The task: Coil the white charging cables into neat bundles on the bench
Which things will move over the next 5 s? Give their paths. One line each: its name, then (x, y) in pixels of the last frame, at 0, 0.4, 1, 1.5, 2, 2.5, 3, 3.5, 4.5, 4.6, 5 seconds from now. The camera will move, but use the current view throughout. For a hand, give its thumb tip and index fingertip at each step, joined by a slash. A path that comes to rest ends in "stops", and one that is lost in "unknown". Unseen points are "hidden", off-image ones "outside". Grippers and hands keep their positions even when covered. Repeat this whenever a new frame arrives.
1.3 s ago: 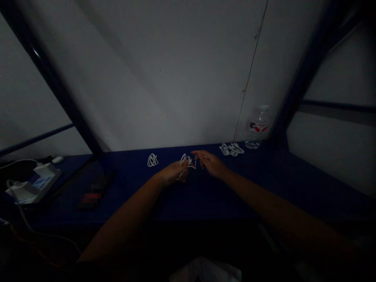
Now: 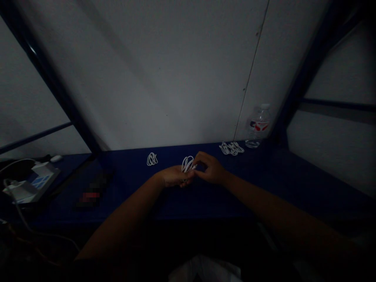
white charging cable: (187, 164) (190, 161) (194, 155) (188, 156) (199, 169) (198, 161) (194, 161) (195, 160) (203, 171) (202, 169) (198, 162)
left hand: (195, 173)/(192, 179) (201, 191)/(203, 186) (195, 152)/(206, 161) (192, 157)/(191, 163) (204, 177)/(200, 182) (200, 165)/(198, 172) (196, 163)/(192, 171) (196, 161)/(194, 170) (203, 170)/(197, 182) (202, 169)/(195, 180) (195, 161)/(195, 173)
right hand: (192, 170)/(192, 165) (189, 179)/(187, 177) (196, 160)/(197, 162) (199, 162)/(193, 158) (195, 166)/(203, 169) (215, 151)/(213, 151) (228, 162)/(228, 163) (205, 165)/(199, 155) (201, 180)/(191, 167) (200, 178)/(191, 167) (199, 172)/(194, 163)

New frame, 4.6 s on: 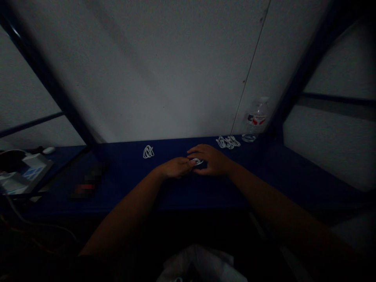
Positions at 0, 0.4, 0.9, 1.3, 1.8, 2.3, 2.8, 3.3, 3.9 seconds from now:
white charging cable: (197, 161) (193, 155) (188, 155) (187, 152) (189, 157) (187, 157) (184, 161) (185, 153) (190, 155)
left hand: (197, 162)/(190, 173) (190, 154)/(190, 165) (187, 147)/(190, 162) (194, 152)/(193, 159) (193, 150)/(194, 163) (190, 149)/(191, 160) (188, 151)/(188, 162) (190, 148)/(189, 160) (188, 156)/(192, 153)
right hand: (195, 171)/(186, 160) (194, 165)/(190, 156) (193, 156)/(190, 156) (195, 158)/(192, 160) (195, 159)/(195, 161) (198, 159)/(197, 161) (195, 161)/(188, 160) (192, 158)/(189, 159) (193, 155)/(194, 157)

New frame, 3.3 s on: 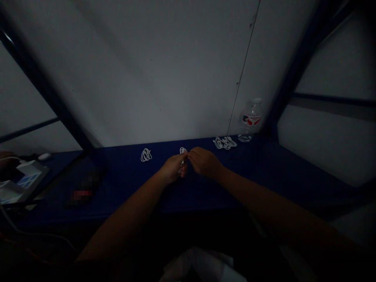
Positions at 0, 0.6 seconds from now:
left hand: (188, 150)/(187, 161) (186, 158)/(190, 155)

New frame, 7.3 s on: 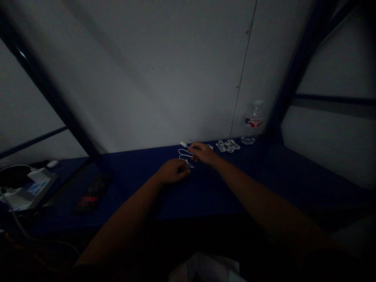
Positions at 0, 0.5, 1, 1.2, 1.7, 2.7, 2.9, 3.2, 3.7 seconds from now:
white charging cable: (186, 157) (197, 159) (200, 162) (200, 161) (182, 164) (183, 167) stops
left hand: (190, 173)/(187, 172) (185, 180)/(178, 177) (188, 176)/(189, 175) (184, 162)/(186, 162) (180, 158)/(181, 158) (180, 156)/(181, 155) (178, 154)/(180, 154) (180, 155)/(176, 155) (183, 156)/(177, 156)
right hand: (189, 149)/(189, 151) (213, 133)/(212, 134) (217, 135)/(217, 136) (213, 137)/(214, 137) (189, 152)/(194, 156) (184, 158)/(188, 161) (185, 157)/(188, 160) (186, 157)/(189, 162) (185, 157)/(186, 161)

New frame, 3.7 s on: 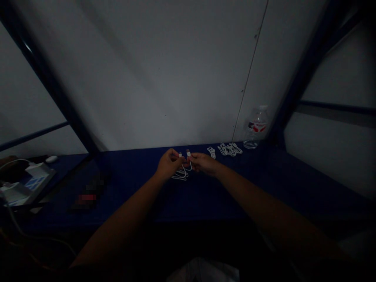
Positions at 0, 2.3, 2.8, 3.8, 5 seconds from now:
white charging cable: (182, 170) (195, 167) (193, 167) (187, 173) (223, 168)
left hand: (185, 157)/(179, 157) (146, 143)/(146, 146) (168, 175)/(170, 169) (172, 159)/(170, 170) (192, 204)/(187, 199)
right hand: (187, 158)/(187, 162) (263, 126)/(259, 127) (209, 139)/(209, 141) (194, 157)/(194, 160) (280, 133)/(278, 132)

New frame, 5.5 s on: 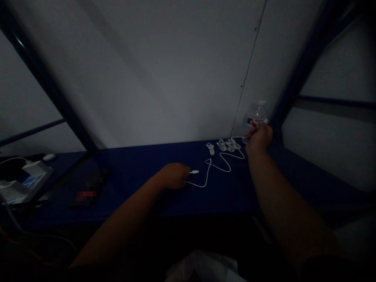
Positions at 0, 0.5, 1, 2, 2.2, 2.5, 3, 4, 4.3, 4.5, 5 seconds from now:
white charging cable: (219, 164) (211, 163) (186, 168) (189, 166) (190, 169) (190, 169) (178, 168) (183, 159) (186, 158) (185, 159) (170, 160)
left hand: (183, 181)/(185, 180) (191, 177)/(189, 170) (160, 139)/(167, 148) (177, 171)/(176, 166) (175, 185)/(178, 174) (179, 179)/(175, 174) (156, 138)/(161, 143) (171, 148)/(176, 163) (180, 162)/(177, 167) (174, 148)/(179, 154) (156, 139)/(162, 146)
right hand: (263, 125)/(259, 125) (231, 123)/(232, 126) (205, 141)/(205, 143) (209, 142)/(209, 145) (206, 148)/(206, 149) (201, 157)/(200, 158) (193, 161)/(191, 155) (190, 152)/(189, 154) (191, 149)/(191, 150) (187, 152)/(186, 154) (182, 176)/(179, 175)

